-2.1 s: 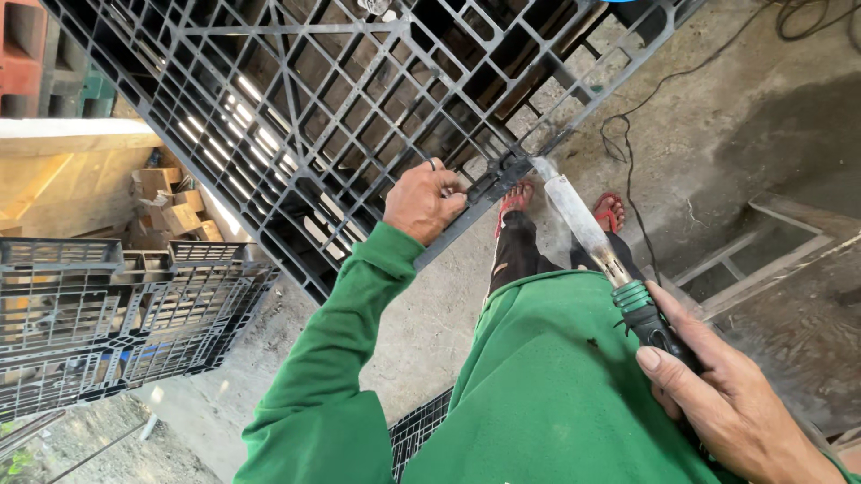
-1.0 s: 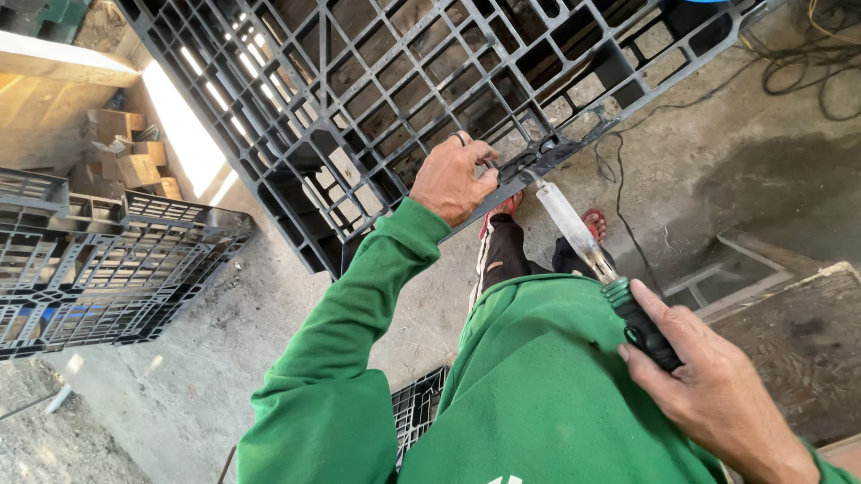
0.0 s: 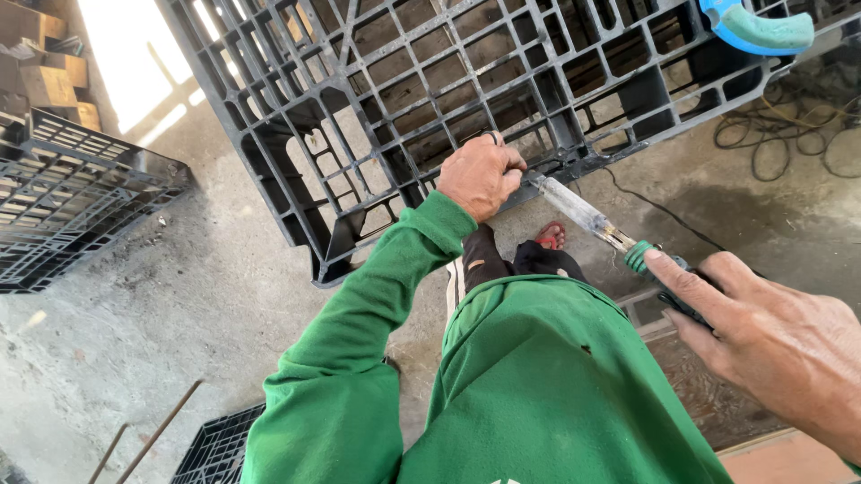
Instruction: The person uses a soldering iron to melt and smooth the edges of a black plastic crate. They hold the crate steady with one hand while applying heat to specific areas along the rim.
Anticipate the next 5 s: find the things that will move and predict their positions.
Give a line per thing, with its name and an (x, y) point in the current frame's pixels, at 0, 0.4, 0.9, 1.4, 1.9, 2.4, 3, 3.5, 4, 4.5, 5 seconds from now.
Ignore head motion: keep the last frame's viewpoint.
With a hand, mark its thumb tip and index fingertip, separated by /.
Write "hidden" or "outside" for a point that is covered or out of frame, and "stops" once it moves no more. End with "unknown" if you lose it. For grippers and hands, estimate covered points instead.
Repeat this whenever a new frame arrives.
soldering iron with green and black handle: (626, 246) (624, 234) (620, 228) (620, 226) (608, 238) (603, 242) (611, 306) (586, 297) stops
small black plastic strip: hidden hidden hidden hidden hidden hidden (508, 176) (504, 192) (504, 190) (497, 195) (493, 191)
left hand: (518, 177)/(521, 170) (518, 180)/(523, 174) (519, 181)/(524, 175) (516, 182)/(523, 177) (514, 182)/(522, 177) (519, 185)/(524, 183) (516, 190)/(516, 171) (519, 195)/(515, 184) (519, 191)/(513, 185) (511, 195)/(510, 183) (509, 216)/(519, 197)
right hand: (686, 328)/(660, 254) (689, 309)/(651, 237) (692, 301)/(660, 232) (697, 300)/(668, 231) (669, 318)/(640, 244) (665, 330)/(641, 256) (624, 379)/(630, 322) (604, 362)/(599, 315) (607, 357)/(598, 312) stops

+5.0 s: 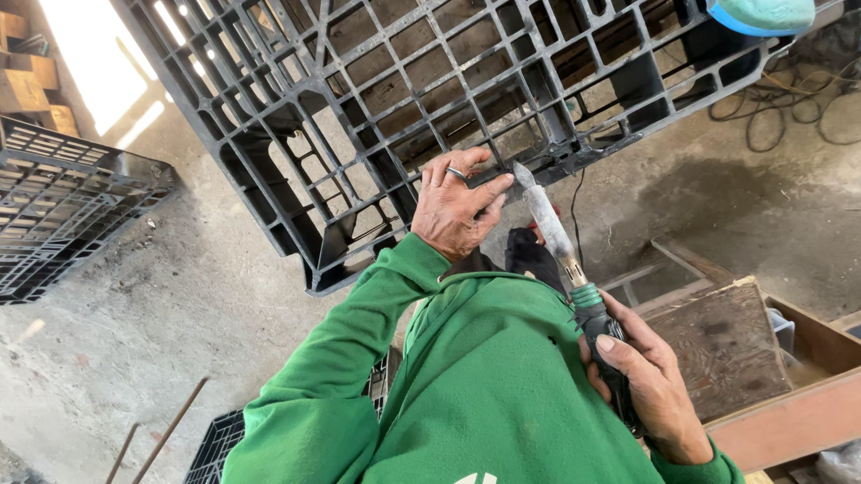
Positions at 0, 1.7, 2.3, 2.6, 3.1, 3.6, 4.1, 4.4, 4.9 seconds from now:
left hand: (498, 203)/(508, 183) (499, 203)/(507, 180) (498, 202)/(507, 180) (498, 203)/(507, 181) (493, 199)/(496, 181) (498, 195)/(494, 180) (503, 186)/(495, 181) stops

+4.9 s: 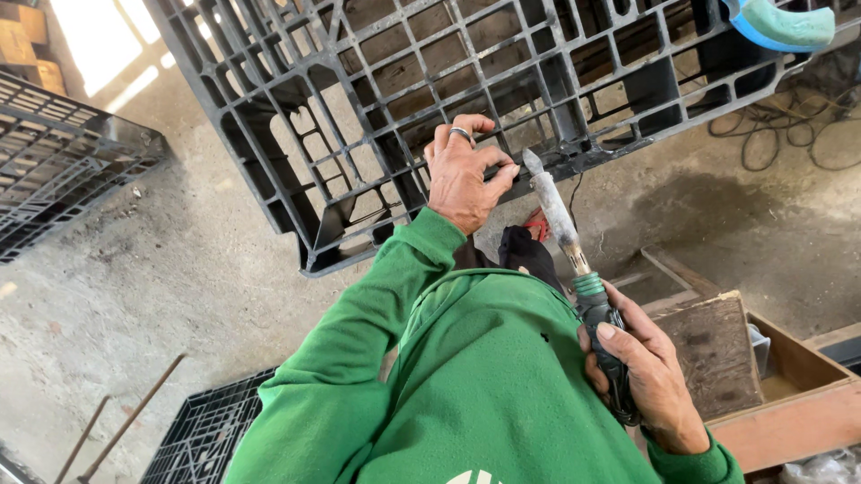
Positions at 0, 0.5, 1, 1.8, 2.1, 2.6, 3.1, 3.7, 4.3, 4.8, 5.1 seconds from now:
left hand: (515, 175)/(507, 172) (517, 176)/(507, 175) (513, 178)/(504, 174) (530, 34)/outside (521, 32)/outside (522, 33)/outside (524, 32)/outside (528, 29)/outside (521, 37)/outside stops
right hand: (606, 330)/(597, 284) (622, 324)/(609, 274) (617, 331)/(607, 278) (590, 341)/(591, 293) (591, 342)/(595, 294) (587, 340)/(591, 292) (584, 338)/(589, 289) stops

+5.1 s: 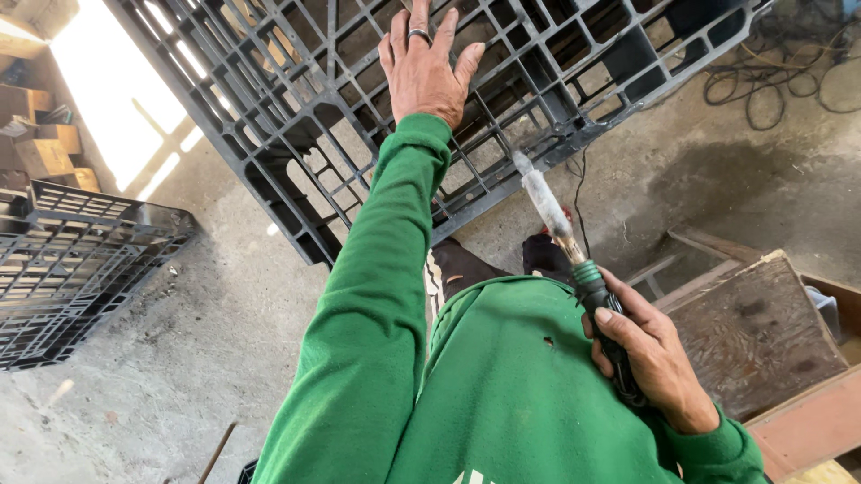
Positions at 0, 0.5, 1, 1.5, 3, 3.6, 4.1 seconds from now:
right hand: (600, 311)/(591, 267) (601, 311)/(591, 267) (602, 309)/(593, 266) (602, 310)/(595, 267) (606, 311)/(596, 268) (604, 311)/(595, 268) (613, 304)/(608, 259)

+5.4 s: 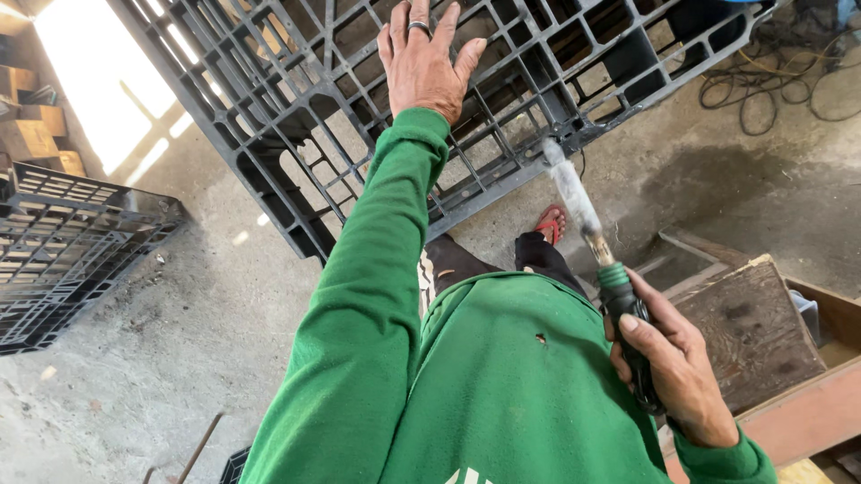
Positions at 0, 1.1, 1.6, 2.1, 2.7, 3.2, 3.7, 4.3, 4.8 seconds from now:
soldering iron with green and black handle: (604, 258) (608, 253) (625, 248) (645, 225) (644, 194) (650, 139) (695, 39) (692, 41) (640, 33)
left hand: (481, 42)/(451, 7) (482, 46)/(454, 12) (482, 47)/(454, 13) (493, 156)/(471, 121) (509, 193)/(496, 152) (517, 199)/(503, 153) (533, 184)/(500, 151) (530, 183)/(494, 163) (533, 170)/(458, 231)
right hand: (628, 323)/(622, 273) (619, 313)/(623, 266) (646, 305)/(640, 262) (679, 300)/(684, 231) (733, 265)/(691, 196) (795, 173)/(707, 123) (816, 44)/(730, 36) outside/(723, 2) outside

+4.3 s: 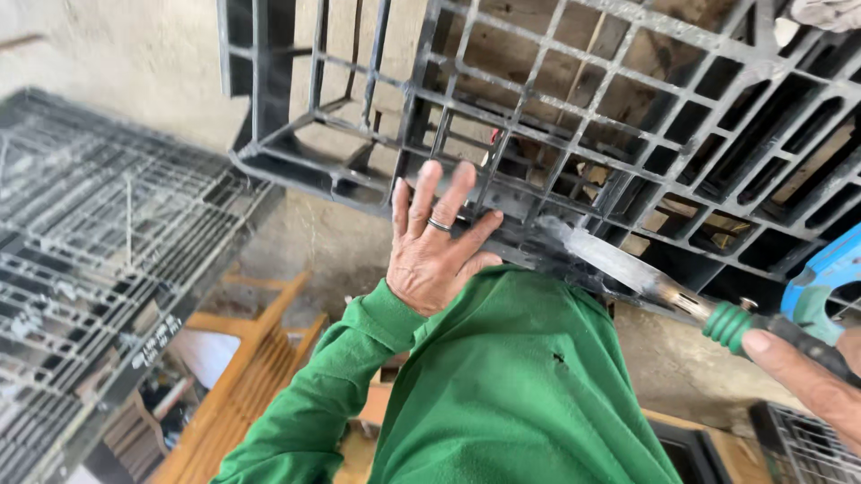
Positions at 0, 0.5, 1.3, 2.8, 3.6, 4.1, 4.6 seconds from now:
soldering iron with green and black handle: (704, 312) (698, 267) (725, 254) (685, 233) (823, 294) (627, 350) (586, 374)
left hand: (496, 264)/(493, 217) (510, 256)/(401, 224) (525, 258)/(521, 237) (535, 272)/(525, 240) (484, 272)/(433, 244) (489, 192)/(475, 138) (496, 166)/(475, 111)
right hand: (801, 381)/(753, 333) (844, 324)/(755, 276) outside/(816, 265) outside/(774, 267) outside/(841, 321) (665, 442)/(669, 386) (602, 459)/(612, 416)

